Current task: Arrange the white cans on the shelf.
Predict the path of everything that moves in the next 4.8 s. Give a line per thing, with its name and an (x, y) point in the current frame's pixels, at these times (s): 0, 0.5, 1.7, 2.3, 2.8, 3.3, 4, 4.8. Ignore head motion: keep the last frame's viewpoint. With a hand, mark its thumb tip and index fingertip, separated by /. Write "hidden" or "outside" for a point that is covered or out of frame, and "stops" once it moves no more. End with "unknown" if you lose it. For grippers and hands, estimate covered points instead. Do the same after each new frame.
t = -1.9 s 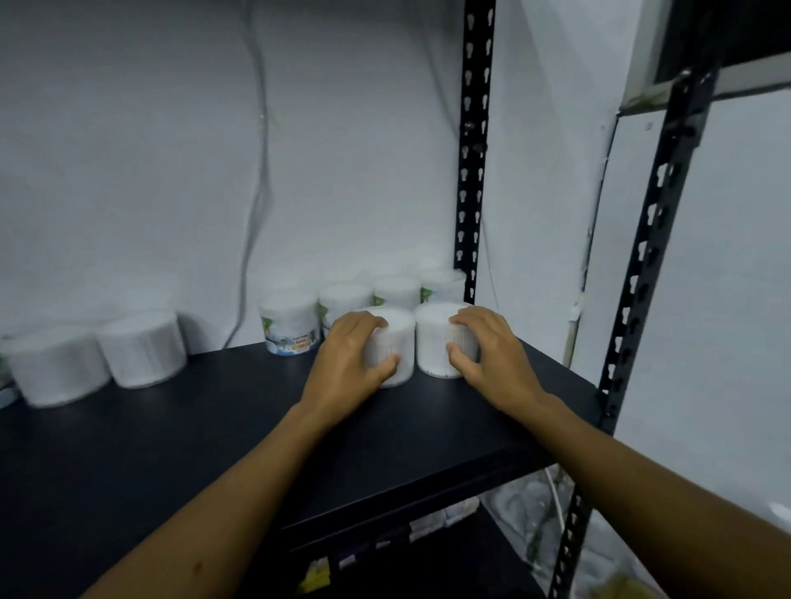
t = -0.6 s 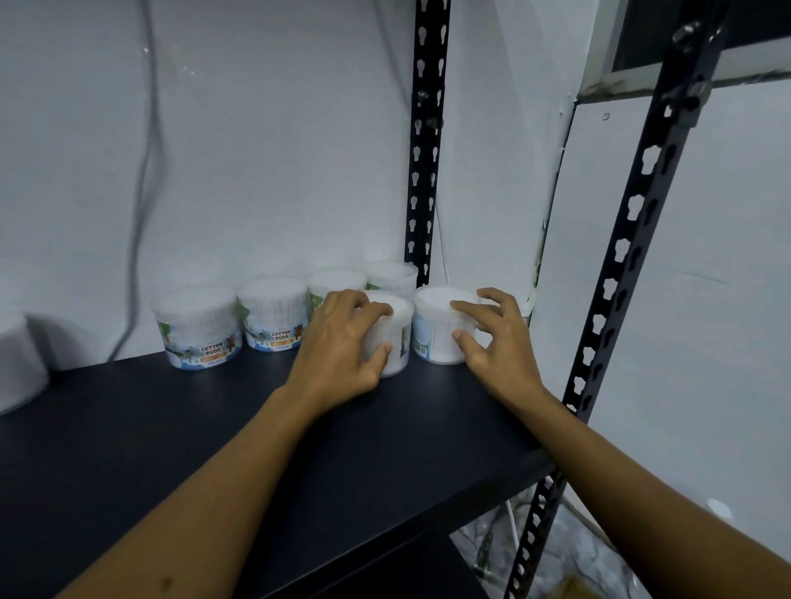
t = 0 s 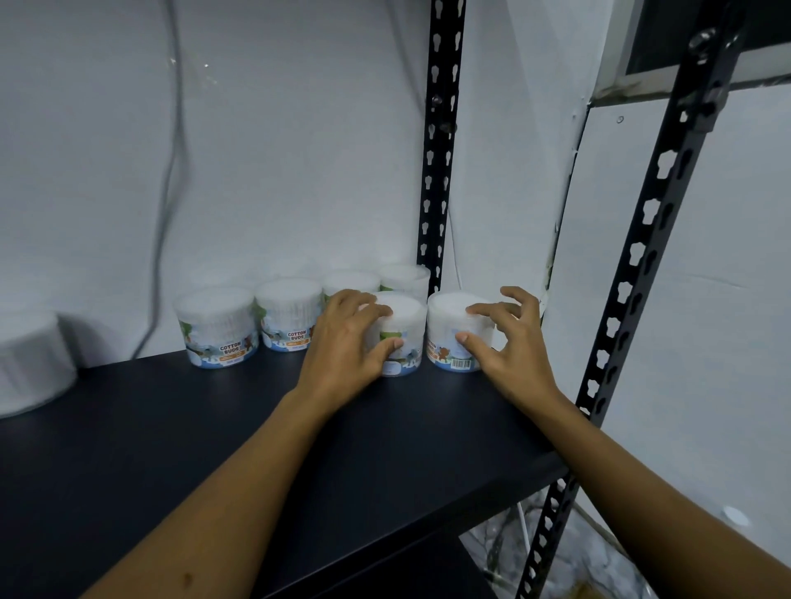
white cotton bud can: (457, 331) (460, 327) (462, 329) (463, 327) (450, 317) (443, 314) stops
left hand: (398, 341)/(386, 315) (384, 335)/(378, 306) (388, 336)/(378, 304) (394, 340)/(380, 305) (398, 336)/(376, 304) (380, 345)/(373, 304) (384, 342)/(367, 298) (381, 348)/(356, 304)
right hand: (460, 335)/(468, 313) (474, 329)/(472, 307) (467, 326)/(481, 306) (469, 327)/(476, 305) (458, 317)/(462, 297) (457, 315)/(457, 293) (459, 312)/(467, 283) (463, 312)/(464, 294)

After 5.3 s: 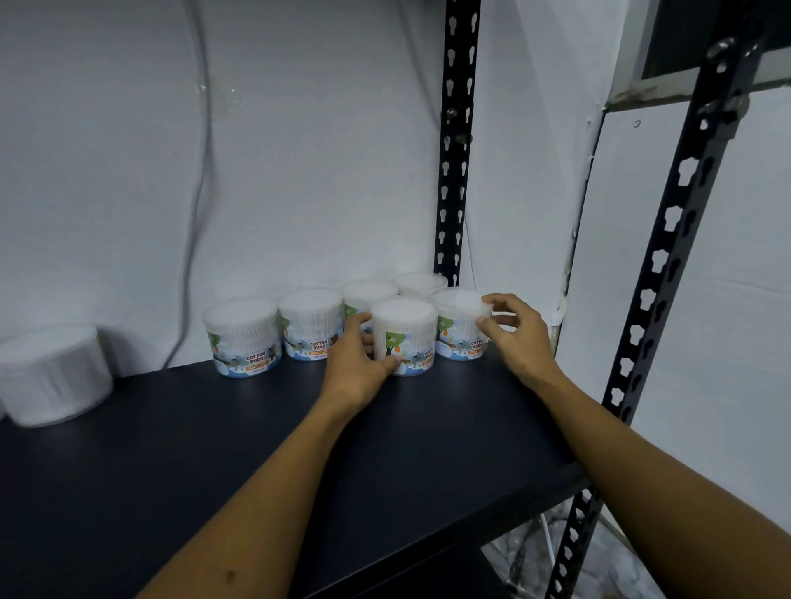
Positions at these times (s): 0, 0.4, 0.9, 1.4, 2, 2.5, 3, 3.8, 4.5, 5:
white cotton bud can: (56, 374) (56, 374) (56, 374) (56, 374) (56, 374) (56, 374) (56, 374) (74, 386) (84, 399) (83, 421)
left hand: (400, 357)/(374, 313) (402, 358)/(371, 315) (372, 377)/(360, 352) (317, 424)/(315, 395) (89, 489)/(87, 491) outside outside outside outside outside
right hand: (481, 320)/(483, 302) (485, 314)/(494, 290) (488, 342)/(493, 328) (451, 401)/(448, 397) (262, 432)/(268, 432) (71, 426)/(87, 373) (2, 391)/(22, 334) (25, 395)/(22, 371) (82, 414)/(62, 378) (52, 442)/(61, 399)

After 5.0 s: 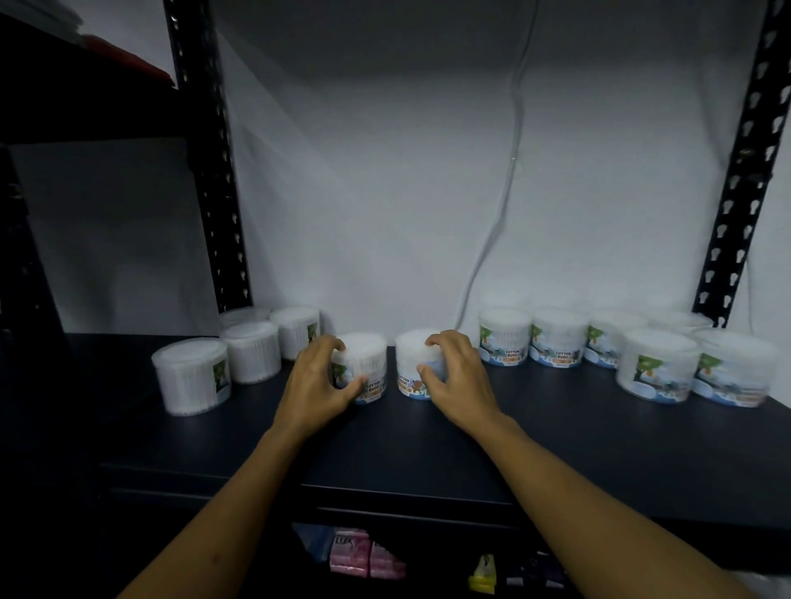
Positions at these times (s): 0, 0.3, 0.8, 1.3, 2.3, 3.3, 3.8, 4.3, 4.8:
white cotton bud can: (360, 367) (367, 369) (416, 370) (491, 367) (528, 359) stops
white cotton bud can: (421, 363) (432, 372) (480, 372) (551, 371) (586, 364) stops
left hand: (364, 382)/(345, 354) (369, 383)/(352, 354) (417, 384)/(402, 354) (491, 381)/(475, 351) (531, 374)/(512, 342) (530, 376)/(511, 336) stops
right hand: (422, 367)/(427, 345) (423, 375)/(450, 354) (479, 375)/(484, 350) (557, 375)/(560, 352) (600, 370)/(603, 349) (595, 367)/(596, 343) (598, 367)/(599, 343) (600, 369)/(599, 345) (620, 365)/(602, 343)

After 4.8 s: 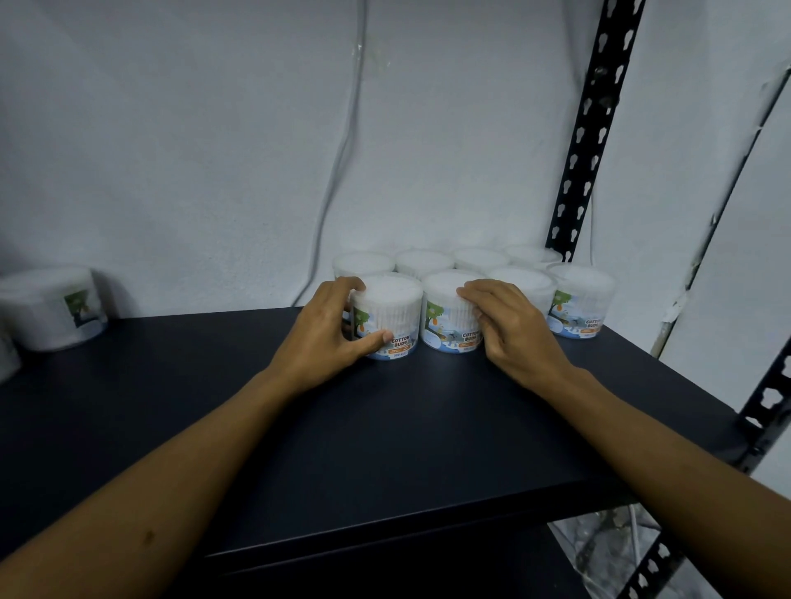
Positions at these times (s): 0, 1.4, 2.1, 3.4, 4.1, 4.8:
white cotton bud can: outside outside outside outside outside (209, 368)
white cotton bud can: (7, 353) (7, 353) (7, 353) outside (86, 360) (296, 358)
left hand: (388, 335)/(365, 288) (273, 368)/(274, 354) outside outside outside (178, 394)/(164, 350)
right hand: (484, 311)/(466, 288) (413, 364)/(393, 345) (96, 400)/(85, 378) outside outside (268, 369)/(271, 337)

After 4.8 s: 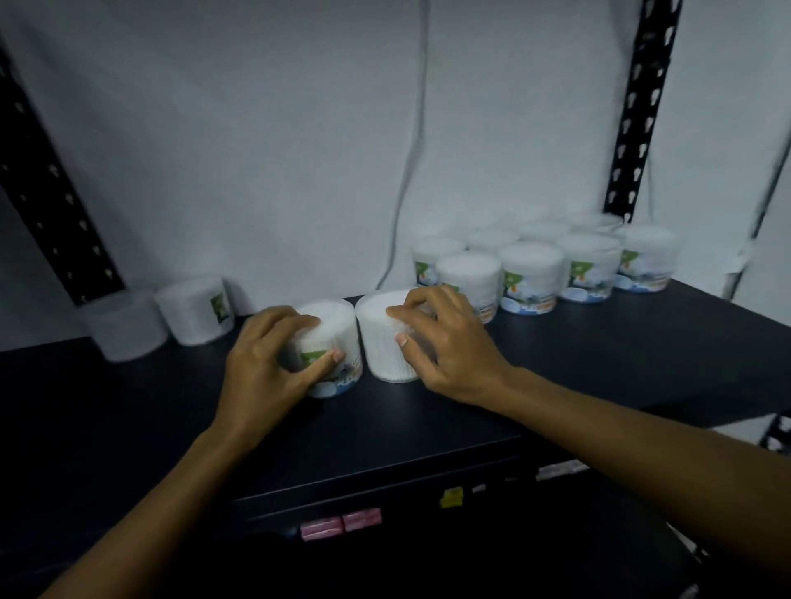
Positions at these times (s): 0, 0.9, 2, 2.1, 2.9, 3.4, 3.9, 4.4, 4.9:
white cotton bud can: (325, 348) (574, 316) (637, 297) (637, 298) (639, 296) (643, 293) (644, 292) (650, 292) (653, 291)
white cotton bud can: (392, 335) (647, 301) (703, 289) (703, 289) (702, 286) (710, 283) (702, 286) stops
left hand: (338, 357)/(315, 328) (630, 323)/(592, 291) (670, 302)/(647, 266) (669, 301)/(647, 264) (664, 300)/(643, 268) (666, 299)/(645, 267) (661, 307)/(638, 261) (657, 307)/(652, 268) (654, 302)/(647, 264)
right hand: (401, 334)/(395, 310) (676, 298)/(667, 274) (708, 288)/(723, 259) (713, 287)/(726, 262) (743, 272)/(739, 265) (763, 274)/(738, 261) (754, 277)/(738, 263) stops

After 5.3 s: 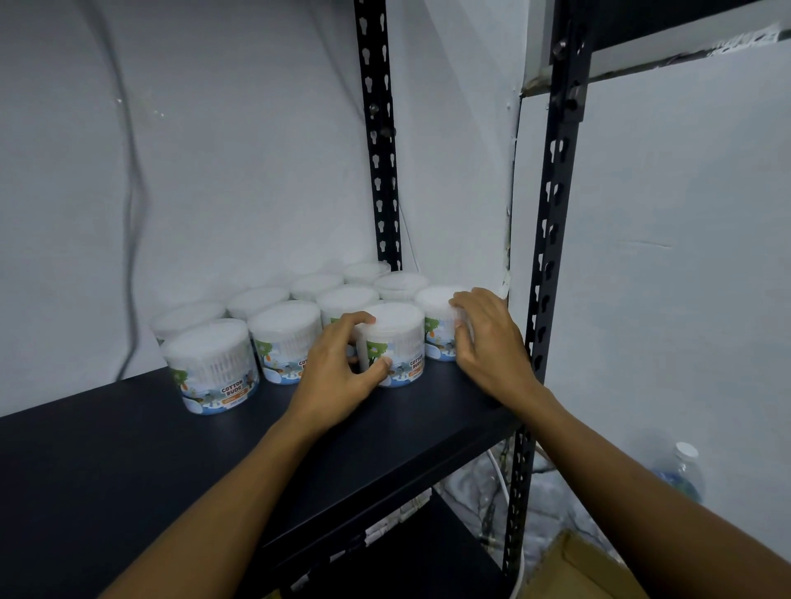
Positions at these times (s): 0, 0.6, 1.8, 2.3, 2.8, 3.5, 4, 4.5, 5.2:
left hand: (387, 356)/(374, 320) (388, 357)/(369, 316) (390, 363)/(364, 308) (364, 394)/(345, 341) (267, 458)/(263, 457) outside outside outside outside
right hand: (465, 327)/(455, 304) (474, 337)/(459, 298) (473, 335)/(463, 290) (463, 393)/(450, 384) (337, 436)/(338, 440) outside outside outside outside

